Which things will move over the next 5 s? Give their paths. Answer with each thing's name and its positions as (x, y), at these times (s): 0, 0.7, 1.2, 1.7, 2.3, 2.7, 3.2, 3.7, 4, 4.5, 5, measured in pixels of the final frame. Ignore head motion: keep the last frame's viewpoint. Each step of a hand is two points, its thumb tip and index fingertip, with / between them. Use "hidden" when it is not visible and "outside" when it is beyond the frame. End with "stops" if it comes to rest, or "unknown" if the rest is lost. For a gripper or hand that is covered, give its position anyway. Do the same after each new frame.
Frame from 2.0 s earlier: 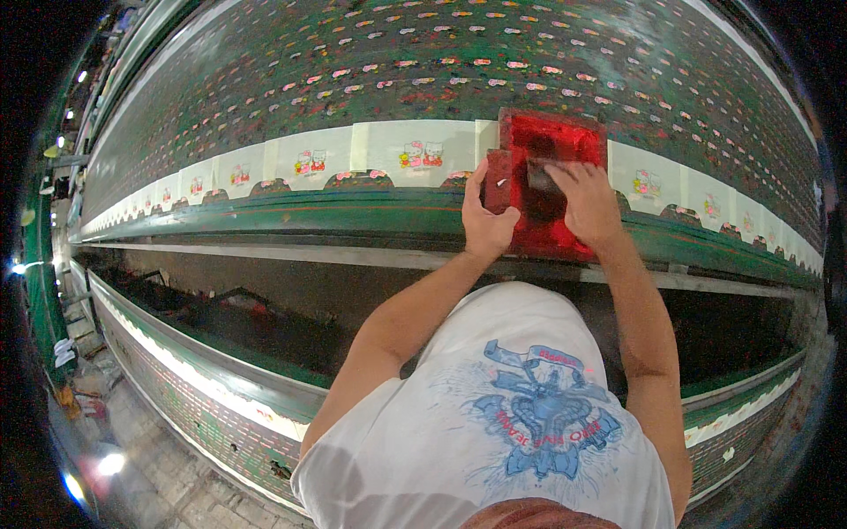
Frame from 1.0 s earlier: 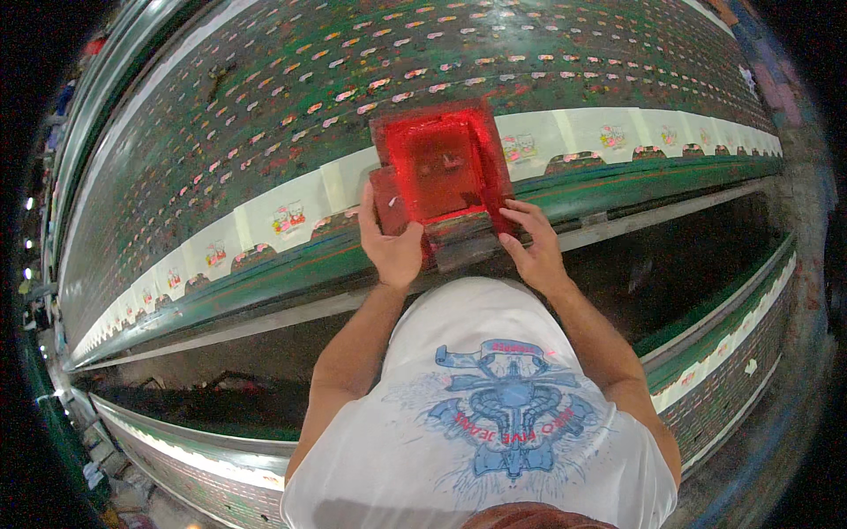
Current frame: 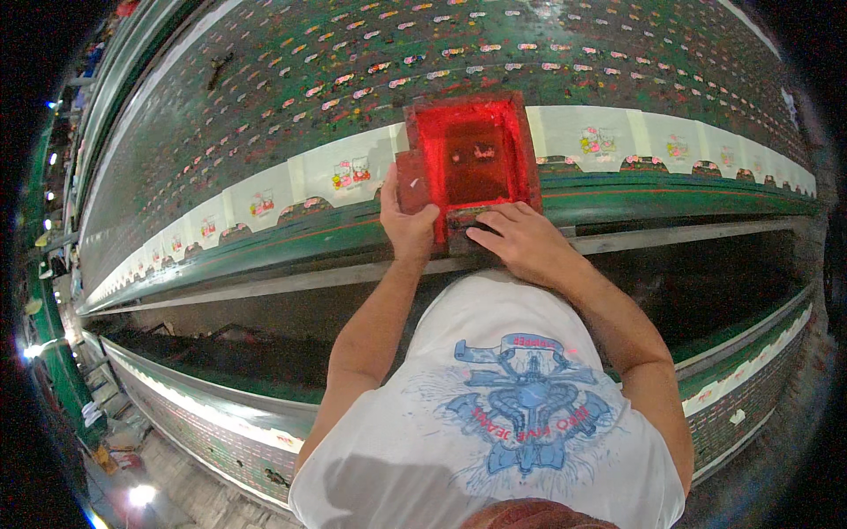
red screen-printing frame: (474, 172) (478, 169) (478, 173) (476, 170) (477, 173) (475, 172) (476, 171) (557, 157) (590, 163) stops
small dark squeegee: (479, 225) (482, 232) (482, 232) (483, 221) (470, 128) (478, 210) (482, 229) (564, 218) (596, 216) (604, 214) (610, 205)
left hand: (433, 205)/(397, 165) (446, 201)/(407, 161) (445, 202)/(405, 162) (432, 190)/(405, 162) (433, 189)/(406, 160) (432, 190)/(404, 160) (438, 198)/(400, 161) (520, 184)/(481, 142) (552, 185)/(516, 145) (558, 189)/(519, 145) (561, 189)/(526, 144)
right hand: (496, 252)/(475, 231) (470, 239)/(474, 185) (467, 220)/(467, 172) (506, 241)/(485, 218) (500, 137)/(471, 118) (505, 228)/(476, 205) (515, 241)/(513, 212) (604, 225)/(610, 200) (639, 223)/(642, 201) (619, 241)/(611, 220) (626, 207)/(613, 192)

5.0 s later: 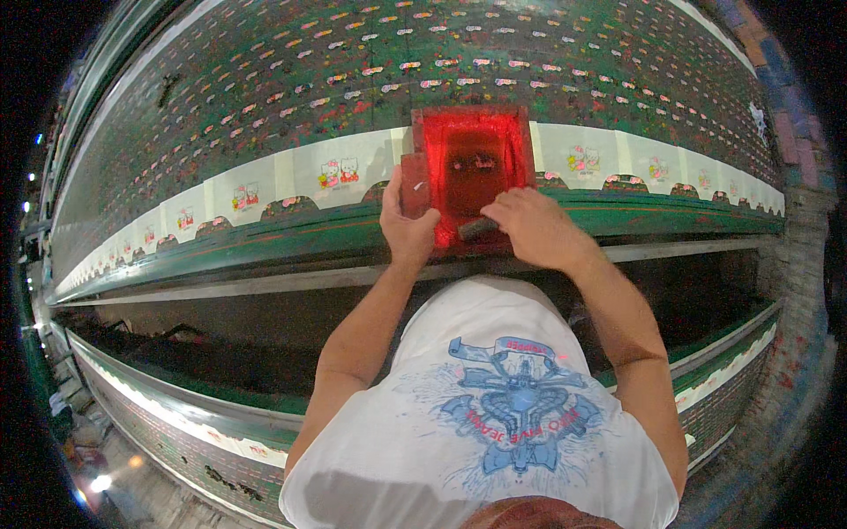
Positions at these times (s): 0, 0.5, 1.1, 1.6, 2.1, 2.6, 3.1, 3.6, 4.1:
red screen-printing frame: (474, 179) (476, 183) (476, 180) (514, 174) (579, 180) (571, 179) (580, 181) stops
small dark squeegee: (484, 226) (473, 146) (476, 236) (516, 235) (578, 230) (583, 231) (584, 139) (585, 209) (587, 228)
left hand: (434, 210)/(400, 166) (431, 202)/(403, 167) (437, 198)/(401, 162) (474, 200)/(437, 154) (536, 202)/(504, 156) (540, 202)/(508, 157) (547, 202)/(514, 156) stops
right hand: (505, 228)/(490, 212) (505, 162)/(477, 138) (494, 258)/(474, 234) (556, 241)/(563, 216) (618, 243)/(622, 222) (592, 247)/(583, 227) (602, 152)/(584, 134) (600, 224)/(584, 203) (608, 243)/(612, 219)

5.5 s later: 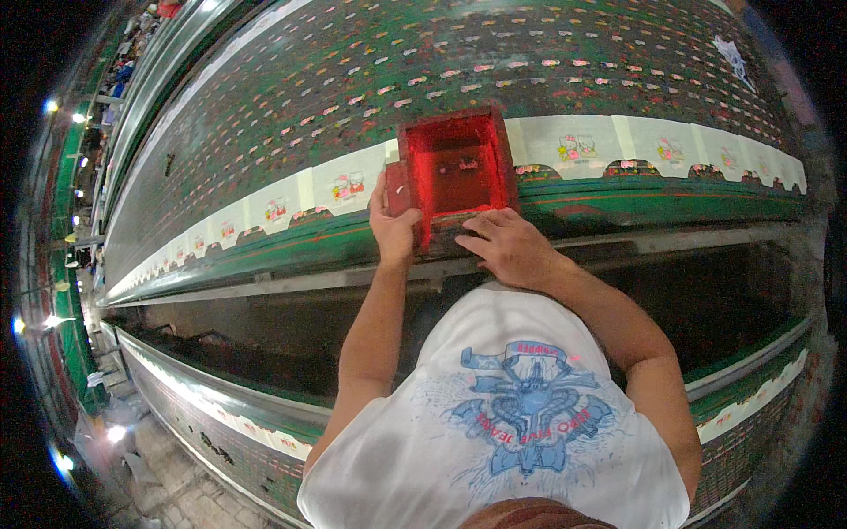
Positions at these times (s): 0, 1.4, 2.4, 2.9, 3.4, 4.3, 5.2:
red screen-printing frame: (459, 181) (464, 178) (547, 167) (576, 170) (570, 171) (578, 171) (580, 171)
small dark squeegee: (462, 234) (465, 220) (556, 220) (582, 220) (587, 217) (572, 141) (587, 225)
left hand: (417, 211)/(386, 172) (431, 209)/(400, 169) (509, 196)/(473, 153) (528, 199)/(490, 157) (535, 198)/(497, 156) (536, 185)/(508, 153) (546, 194)/(506, 155)
right hand: (481, 257)/(463, 239) (490, 232)/(461, 213) (595, 231)/(598, 205) (626, 235)/(627, 211) (599, 235)/(583, 216) (596, 150)/(572, 134) (621, 230)/(623, 204)

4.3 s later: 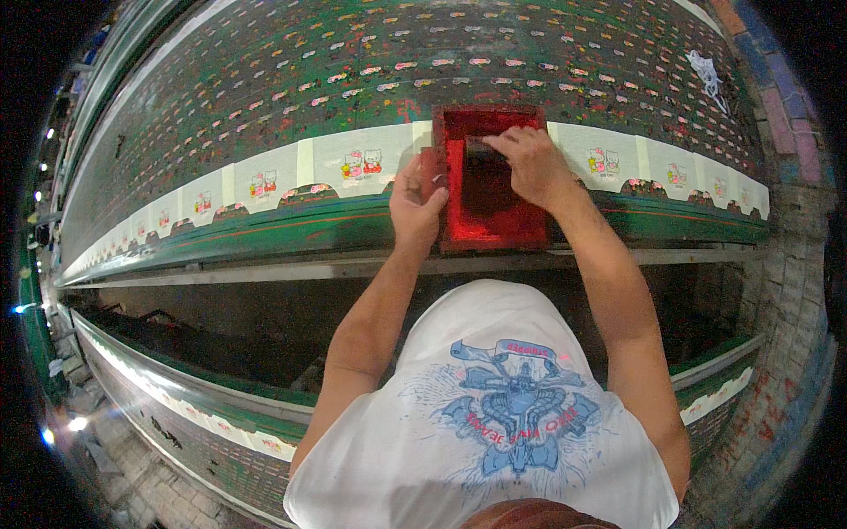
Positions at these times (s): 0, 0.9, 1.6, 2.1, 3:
red screen-printing frame: (492, 179) (489, 180) (595, 180) (588, 180) (602, 183)
small dark squeegee: (488, 147) (491, 236) (594, 229) (604, 227) (603, 137)
left hand: (444, 191)/(419, 156) (451, 201)/(413, 159) (550, 202)/(521, 156) (556, 205)/(524, 157) (562, 187)/(542, 153)
right hand: (514, 157)/(490, 139) (529, 244)/(533, 217) (632, 244)/(636, 224) (613, 253)/(606, 237) (621, 146)/(610, 129)

